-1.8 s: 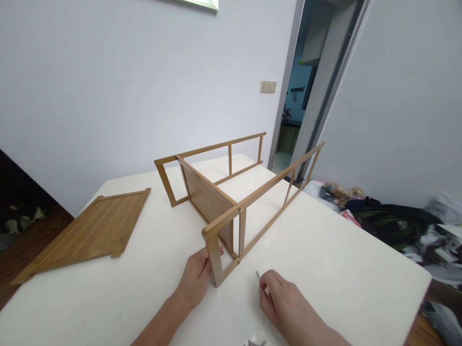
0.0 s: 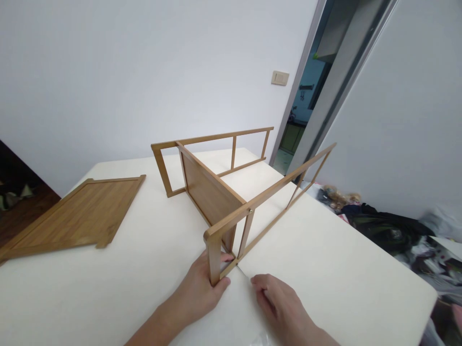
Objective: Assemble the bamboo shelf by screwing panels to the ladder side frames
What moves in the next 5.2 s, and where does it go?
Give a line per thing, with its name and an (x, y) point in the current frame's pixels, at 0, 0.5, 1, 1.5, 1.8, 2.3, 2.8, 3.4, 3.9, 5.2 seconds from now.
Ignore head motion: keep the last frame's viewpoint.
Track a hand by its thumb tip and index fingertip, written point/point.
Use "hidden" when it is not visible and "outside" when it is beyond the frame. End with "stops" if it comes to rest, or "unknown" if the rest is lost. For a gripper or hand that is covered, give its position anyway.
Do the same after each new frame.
metal Allen key: (246, 275) (245, 276) (246, 276) (253, 274) (252, 272) (250, 270) (256, 280) (255, 281) (246, 282) (243, 271)
partly assembled bamboo shelf with ladder sides: (230, 202) (230, 202) (230, 201) (227, 198) (225, 195) (225, 196) (224, 194) (227, 195) (229, 195) (225, 196)
left hand: (223, 277)/(232, 257) (223, 277)/(233, 257) (224, 275)/(234, 261) (222, 271)/(229, 257) (222, 266)/(224, 252) (216, 280)/(228, 253) (212, 242)/(230, 252) (226, 265)/(232, 255) (226, 265)/(231, 253) (226, 257)/(229, 251)
right hand: (261, 286)/(256, 293) (260, 297)/(249, 294) (261, 289)/(253, 291) (265, 281)/(258, 278) (267, 263)/(260, 255) (251, 258)/(242, 239) (261, 263)/(256, 244) (260, 271)/(262, 274) (253, 278)/(259, 284) (246, 277)/(252, 285)

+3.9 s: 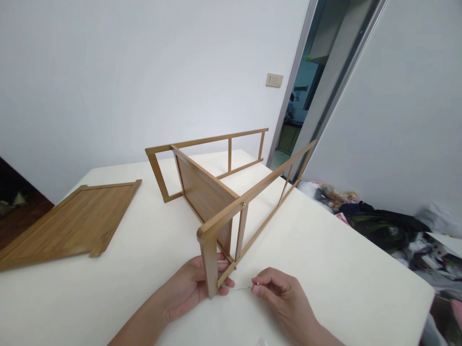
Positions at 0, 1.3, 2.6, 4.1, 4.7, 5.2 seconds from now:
metal Allen key: (243, 287) (241, 276) stops
right hand: (251, 284)/(256, 289) (244, 282)/(250, 290) (249, 287)/(242, 291) (251, 287)/(246, 290) (251, 285)/(248, 287) (248, 281)/(252, 292)

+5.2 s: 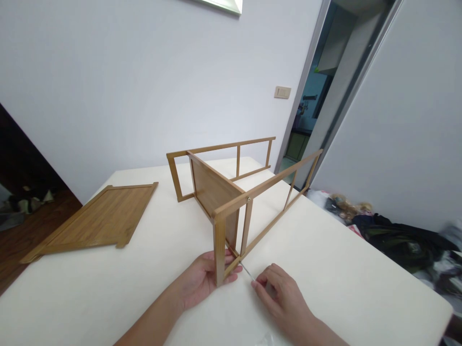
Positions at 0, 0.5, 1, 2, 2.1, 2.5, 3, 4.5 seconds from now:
right hand: (256, 279)/(259, 290) (254, 285)/(253, 280) (259, 288)/(251, 289) (259, 273)/(258, 291) (259, 271)/(258, 290) (260, 274)/(257, 274) (262, 287)/(257, 282) (259, 280)/(257, 287)

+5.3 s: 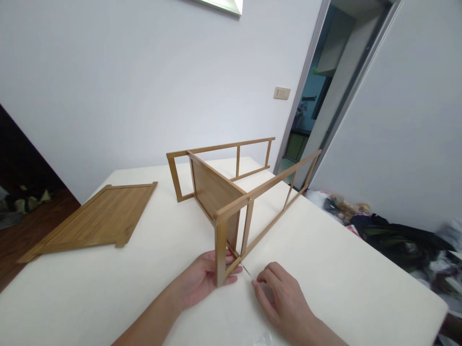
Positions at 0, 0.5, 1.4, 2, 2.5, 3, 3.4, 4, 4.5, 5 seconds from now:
right hand: (258, 280)/(259, 286) (257, 279)/(258, 291) (256, 285)/(251, 278) (256, 286)/(250, 282) (256, 287)/(249, 282) (254, 286)/(251, 284) stops

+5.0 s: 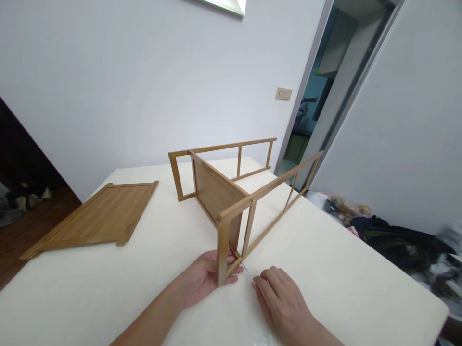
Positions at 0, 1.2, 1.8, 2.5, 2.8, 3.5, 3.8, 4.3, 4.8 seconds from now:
right hand: (258, 283)/(253, 284) (258, 276)/(257, 291) (259, 271)/(259, 288) (260, 281)/(256, 286) (260, 281)/(256, 282) (260, 279)/(256, 280) stops

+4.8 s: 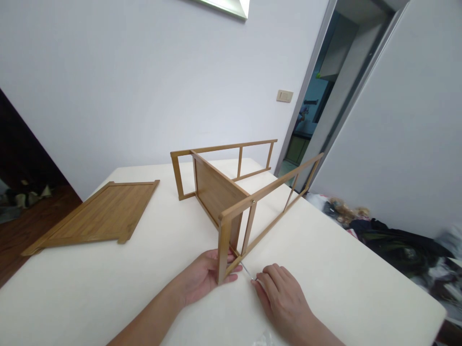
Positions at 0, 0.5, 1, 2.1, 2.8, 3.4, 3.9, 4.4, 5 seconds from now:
right hand: (258, 277)/(257, 283) (257, 279)/(257, 280) (258, 277)/(258, 283) (255, 277)/(253, 289) (255, 278)/(256, 293) (255, 276)/(256, 295) (258, 280)/(257, 299) (255, 280)/(254, 300) (253, 281)/(252, 290)

